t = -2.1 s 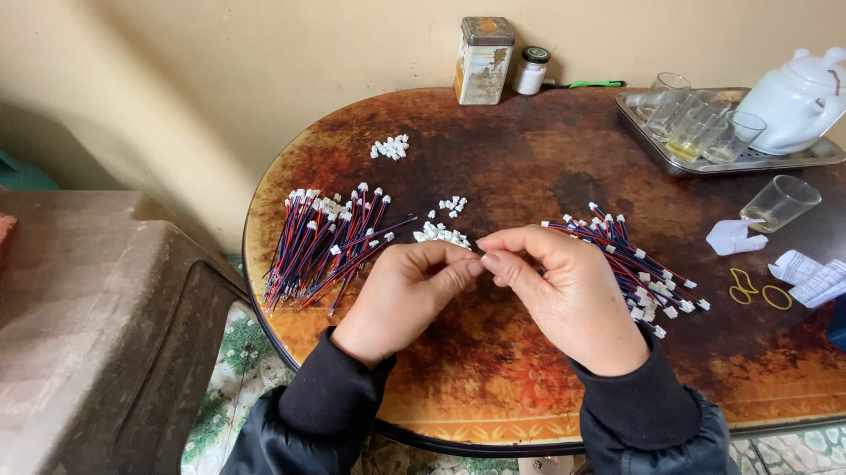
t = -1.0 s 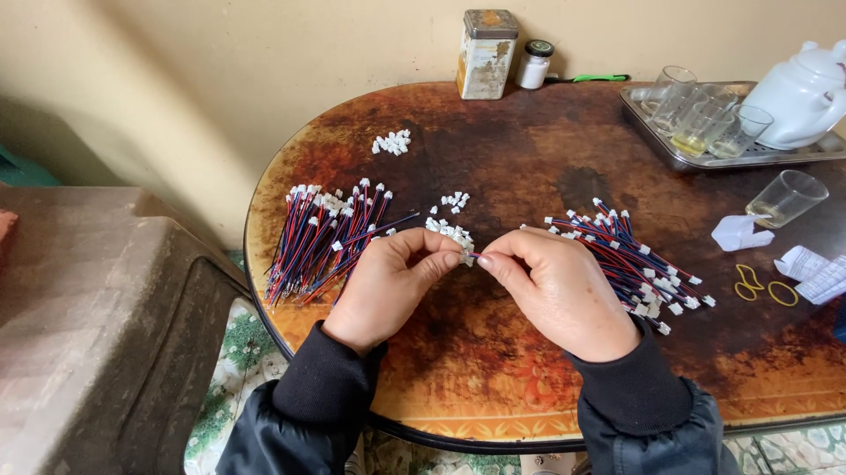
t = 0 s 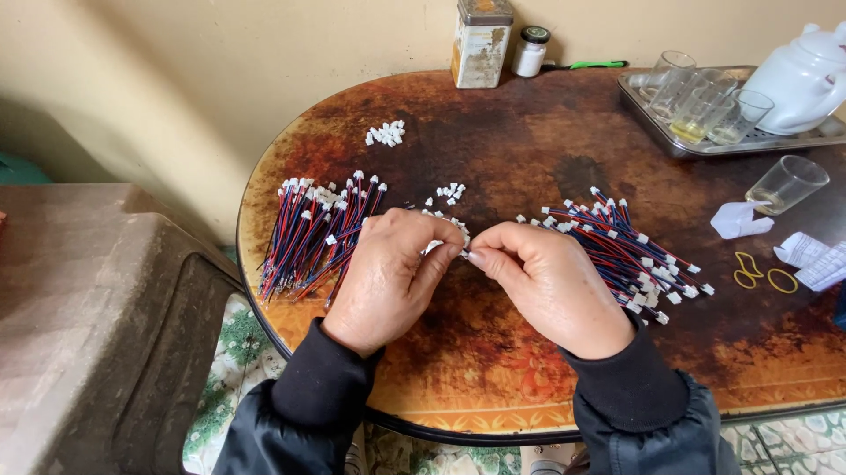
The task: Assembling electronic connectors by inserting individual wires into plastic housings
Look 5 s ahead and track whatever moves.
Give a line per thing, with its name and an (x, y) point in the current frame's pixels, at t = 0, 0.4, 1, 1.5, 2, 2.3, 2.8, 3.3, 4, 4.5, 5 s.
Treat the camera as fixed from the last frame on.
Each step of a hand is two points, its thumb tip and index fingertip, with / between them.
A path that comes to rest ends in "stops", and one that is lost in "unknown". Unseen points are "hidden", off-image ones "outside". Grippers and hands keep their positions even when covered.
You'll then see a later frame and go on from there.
red and blue wire pair: (468, 255) (524, 232) (540, 234) (495, 271) (486, 269) (486, 274) (489, 282) (490, 284) (489, 289) (488, 285) (488, 274)
small white connector housing: hidden hidden hidden (471, 252) (462, 256) (464, 264) (470, 268) (469, 268) (475, 276) (472, 269) (462, 255)
left hand: (457, 245)/(459, 248) (467, 247)/(471, 242) (458, 238)/(460, 240) (468, 258)/(468, 250) (448, 261)/(455, 249) (453, 267)/(463, 254) (458, 270)/(463, 247) (457, 270)/(463, 244) (466, 279)/(467, 249) (463, 269)/(458, 243) (450, 260)/(454, 247)
right hand: (476, 247)/(469, 250) (536, 221)/(524, 230) (543, 221)/(547, 238) (493, 260)/(496, 273) (492, 264)/(496, 276) (488, 267)/(489, 278) (490, 271)/(494, 285) (489, 274)/(494, 285) (502, 280)/(505, 288) (490, 273)/(498, 282) (493, 260)/(497, 271)

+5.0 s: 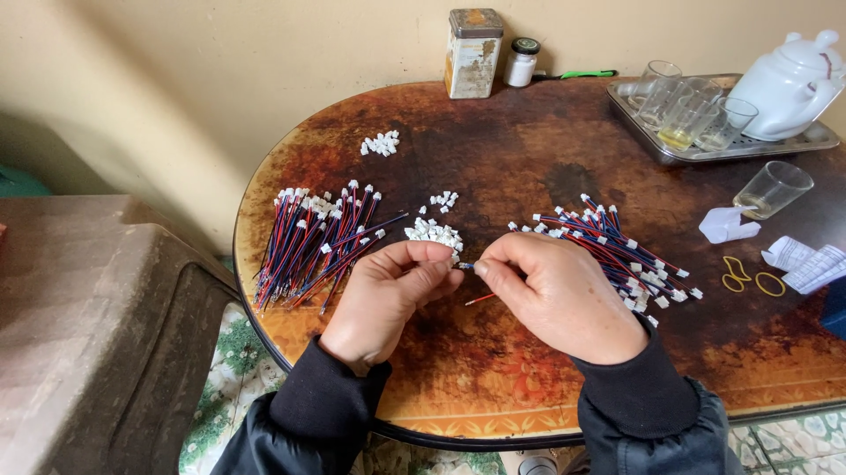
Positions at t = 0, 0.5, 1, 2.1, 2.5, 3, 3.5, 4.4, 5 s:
red and blue wire pair: (480, 281) (479, 282) (464, 274) (471, 281) (472, 283) (471, 290) (466, 290) (462, 269) (461, 269)
left hand: (443, 268)/(447, 255) (451, 273)/(459, 267) (444, 257)/(452, 268) (437, 268)/(445, 254) (442, 272)/(448, 258) (450, 276)/(451, 263) (452, 273)/(450, 258) (440, 272)/(439, 253) (440, 272)/(439, 252)
right hand: (484, 267)/(488, 278) (481, 268)/(484, 281) (468, 262)/(471, 272) (478, 267)/(479, 285) (481, 270)/(480, 284) (475, 274)/(478, 287) (469, 270)/(461, 281) (471, 271)/(483, 284) (468, 267)/(481, 282)

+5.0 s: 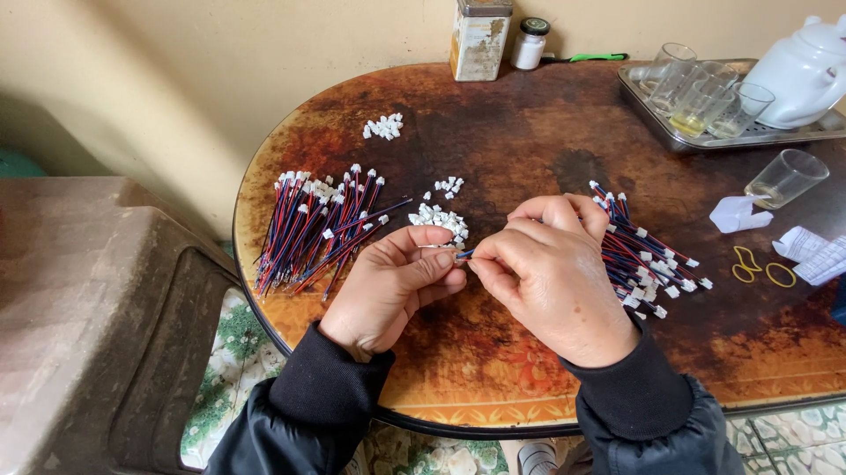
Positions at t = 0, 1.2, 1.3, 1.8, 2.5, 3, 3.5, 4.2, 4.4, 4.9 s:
red and blue wire pair: hidden hidden hidden hidden (413, 184) (419, 195) (474, 246) (482, 233) (483, 230) (462, 256)
left hand: (445, 259)/(444, 239) (375, 224)/(369, 215) (382, 226)/(371, 214) (349, 224)/(344, 227) (427, 211)/(435, 210) (437, 222)/(441, 231) (469, 250)/(459, 220) (446, 251)/(449, 263) (430, 244)/(428, 264) (451, 260)/(454, 265)
right hand: (475, 254)/(489, 270) (571, 230)/(580, 228) (569, 224)/(579, 218) (553, 222)/(557, 217) (467, 245)/(456, 230) (460, 255)/(458, 234) (493, 241)/(484, 245) (509, 230)/(508, 222) (532, 223)/(534, 212) (471, 260)/(471, 261)

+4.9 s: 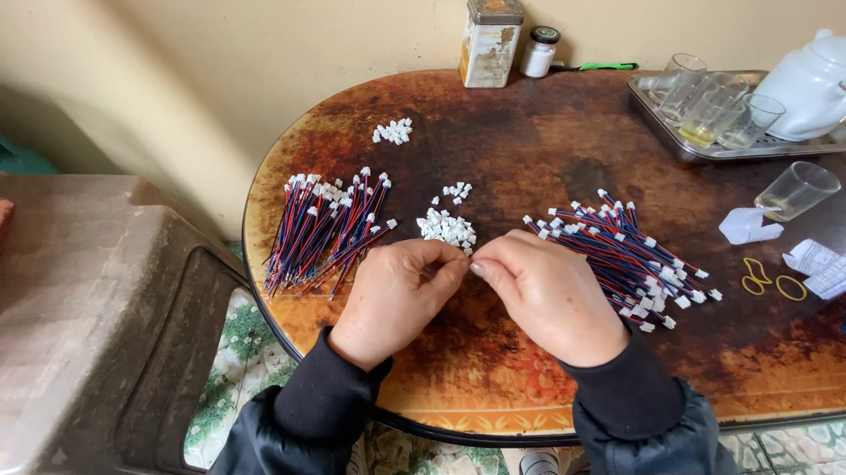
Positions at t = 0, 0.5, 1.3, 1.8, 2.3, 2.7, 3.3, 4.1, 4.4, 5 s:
red and blue wire pair: (471, 260) (475, 247) (470, 241) (473, 235) (474, 237) (470, 251) (506, 252) (499, 258) (492, 271) (481, 280)
left hand: (460, 264)/(463, 269) (458, 252)/(463, 255) (461, 235)/(467, 246) (464, 229)/(469, 237) (459, 230)/(462, 237) (461, 246)/(465, 248) (447, 260)/(447, 248) (449, 258)/(449, 251) (469, 259)/(468, 245) (466, 260)/(468, 261)
right hand: (480, 264)/(480, 265) (487, 253)/(490, 262) (478, 242)/(472, 254) (481, 236)/(475, 245) (486, 238)/(478, 253) (479, 250)/(467, 252) (514, 235)/(506, 242) (507, 243)/(497, 253) (498, 254)/(489, 264) (488, 263)/(481, 272)

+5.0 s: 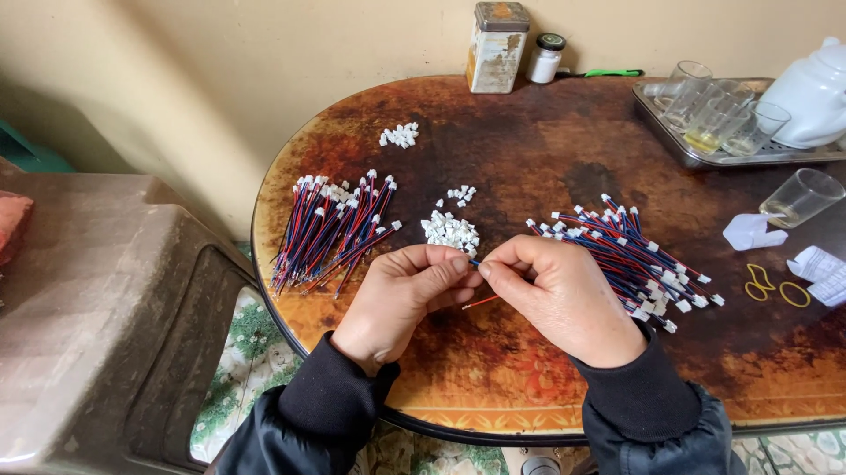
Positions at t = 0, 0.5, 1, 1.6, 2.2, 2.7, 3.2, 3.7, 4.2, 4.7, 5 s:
small white connector housing: (468, 261) (460, 254) (452, 258) (451, 250) (460, 265) stops
left hand: (468, 261)/(470, 263) (453, 250)/(460, 249) (446, 252)/(458, 247) (444, 248)/(457, 249) (455, 270)/(461, 258) (458, 270)/(463, 253) (460, 269)/(464, 252) (463, 273)/(462, 256) (465, 272)/(465, 257) (458, 267)/(465, 258) (456, 269)/(463, 261)
right hand: (489, 265)/(483, 274) (488, 261)/(484, 268) (485, 265)/(482, 275) (486, 266)/(483, 275) (490, 267)/(487, 279) (491, 269)/(489, 279) (492, 270)/(492, 281) (484, 273)/(483, 281) (483, 270)/(478, 279) (478, 281)/(471, 288) (480, 284)/(475, 285)

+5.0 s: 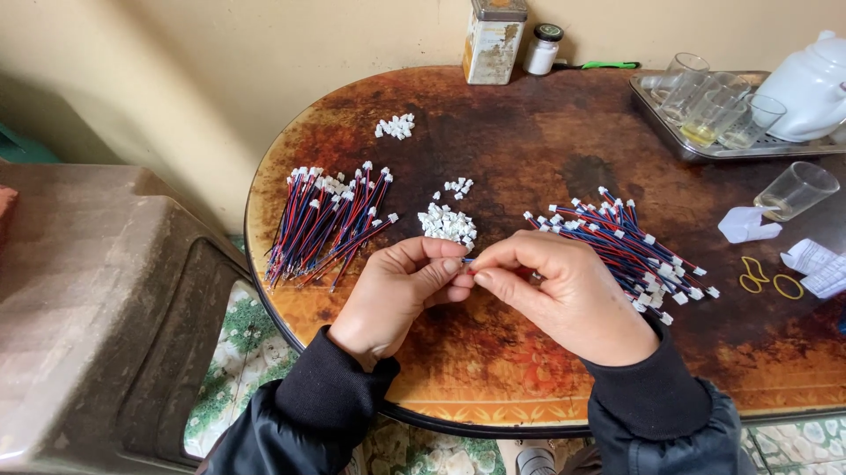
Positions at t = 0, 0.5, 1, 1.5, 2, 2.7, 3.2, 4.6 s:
red and blue wire pair: (471, 264) (475, 261) (477, 263) (457, 269) (516, 259) hidden hidden hidden
small white connector housing: (461, 261) (458, 262) (462, 264) (453, 267) (487, 257) hidden hidden hidden
left hand: (454, 262)/(462, 254) (453, 264)/(460, 253) (457, 267)/(464, 254) (455, 263)/(464, 258) (420, 237)/(427, 220) (389, 234)/(381, 223) (404, 211)/(405, 205) (422, 235)/(428, 236)
right hand: (480, 277)/(474, 278) (491, 262)/(496, 275) (491, 263)/(498, 277) (463, 267)/(469, 270) (517, 275)/(504, 265) (545, 232)/(537, 218) (413, 192)/(420, 172) (499, 212)/(501, 194)

